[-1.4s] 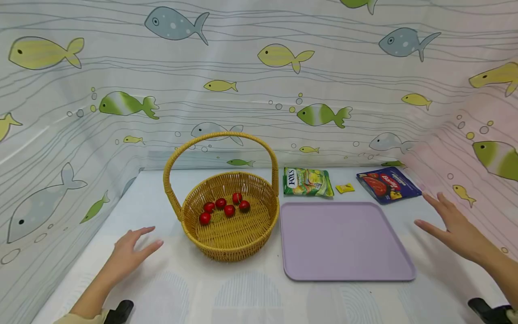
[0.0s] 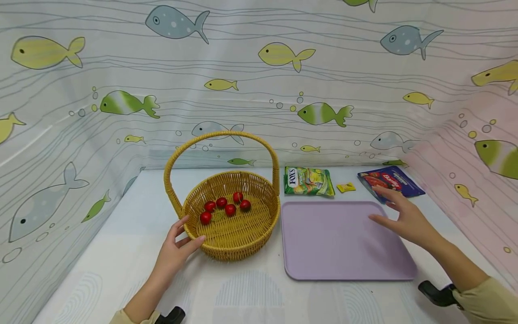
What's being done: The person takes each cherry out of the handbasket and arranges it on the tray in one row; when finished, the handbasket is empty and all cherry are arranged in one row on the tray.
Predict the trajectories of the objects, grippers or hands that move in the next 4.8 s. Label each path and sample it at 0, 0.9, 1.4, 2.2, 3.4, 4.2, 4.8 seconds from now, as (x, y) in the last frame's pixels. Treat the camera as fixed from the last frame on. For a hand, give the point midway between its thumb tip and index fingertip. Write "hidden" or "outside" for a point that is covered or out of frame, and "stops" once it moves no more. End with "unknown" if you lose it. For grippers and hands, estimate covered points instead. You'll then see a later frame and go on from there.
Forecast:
red cherry: (231, 210) (231, 210) (231, 210) (231, 210) (231, 210) (231, 210) (229, 221)
right hand: (368, 204) (332, 196) (310, 195) (273, 192) (221, 197) (218, 208) (227, 218)

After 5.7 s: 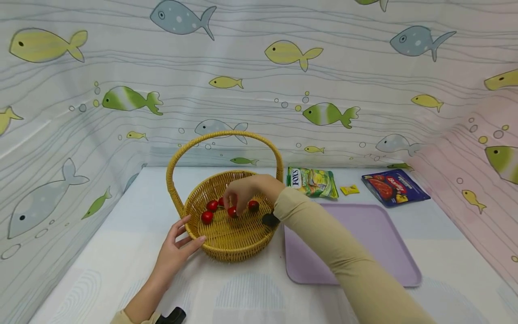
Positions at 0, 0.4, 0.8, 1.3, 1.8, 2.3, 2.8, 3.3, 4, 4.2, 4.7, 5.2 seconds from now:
red cherry: (232, 212) (247, 206) (266, 206) (292, 213) (310, 222) (311, 231) (310, 236) stops
right hand: (228, 214) (241, 208) (260, 208) (287, 215) (304, 224) (305, 233) (305, 238) (309, 230) (292, 207) (282, 205) (257, 201) (241, 196)

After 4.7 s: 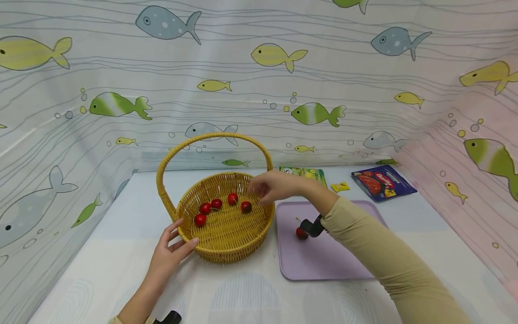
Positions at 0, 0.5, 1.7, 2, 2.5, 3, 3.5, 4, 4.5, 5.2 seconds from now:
red cherry: (246, 207) (246, 207) (242, 208) (235, 204) (234, 202) (253, 215) (279, 216) (298, 223) (312, 230) (316, 232)
right hand: (248, 201) (232, 197) (237, 211) (229, 209) (227, 208) (247, 219) (273, 221) (292, 228) (307, 233) (311, 236)

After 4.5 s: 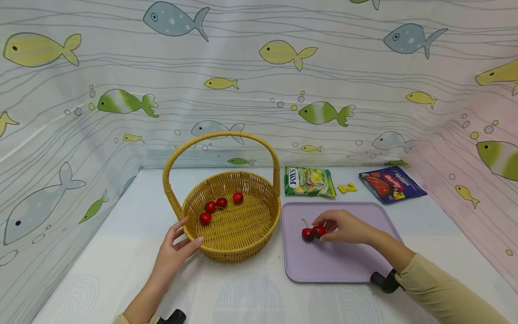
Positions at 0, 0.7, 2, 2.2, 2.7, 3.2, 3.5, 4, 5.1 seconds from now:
right hand: (313, 234) (317, 237) (311, 213) (301, 212) (274, 210) (251, 207) (240, 205) (225, 198) (231, 202)

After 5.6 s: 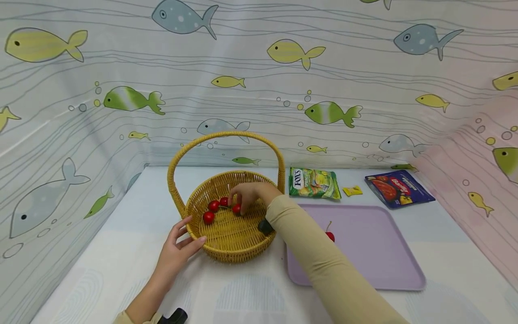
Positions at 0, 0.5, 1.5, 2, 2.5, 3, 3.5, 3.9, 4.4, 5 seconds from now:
red cherry: (237, 209) (235, 204) (272, 214) (297, 220) (323, 228) (341, 235) stops
right hand: (231, 211) (230, 207) (267, 219) (291, 225) (317, 233) (336, 239) (339, 241) (337, 241) (343, 232) (319, 215)

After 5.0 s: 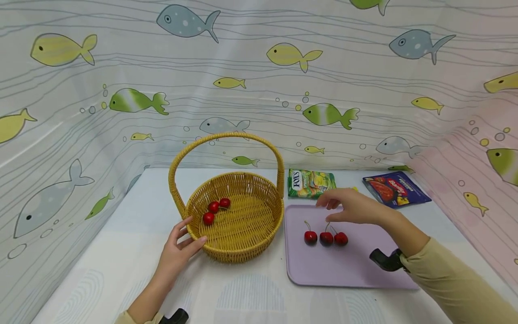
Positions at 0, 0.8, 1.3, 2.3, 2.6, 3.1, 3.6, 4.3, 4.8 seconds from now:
red cherry: (224, 203) (224, 203) (224, 203) (224, 203) (224, 203) (224, 202) (229, 202) (238, 209) (264, 222)
right hand: (318, 215) (272, 212) (248, 209) (219, 200) (219, 198) (219, 203) (223, 205) (232, 211) (258, 226)

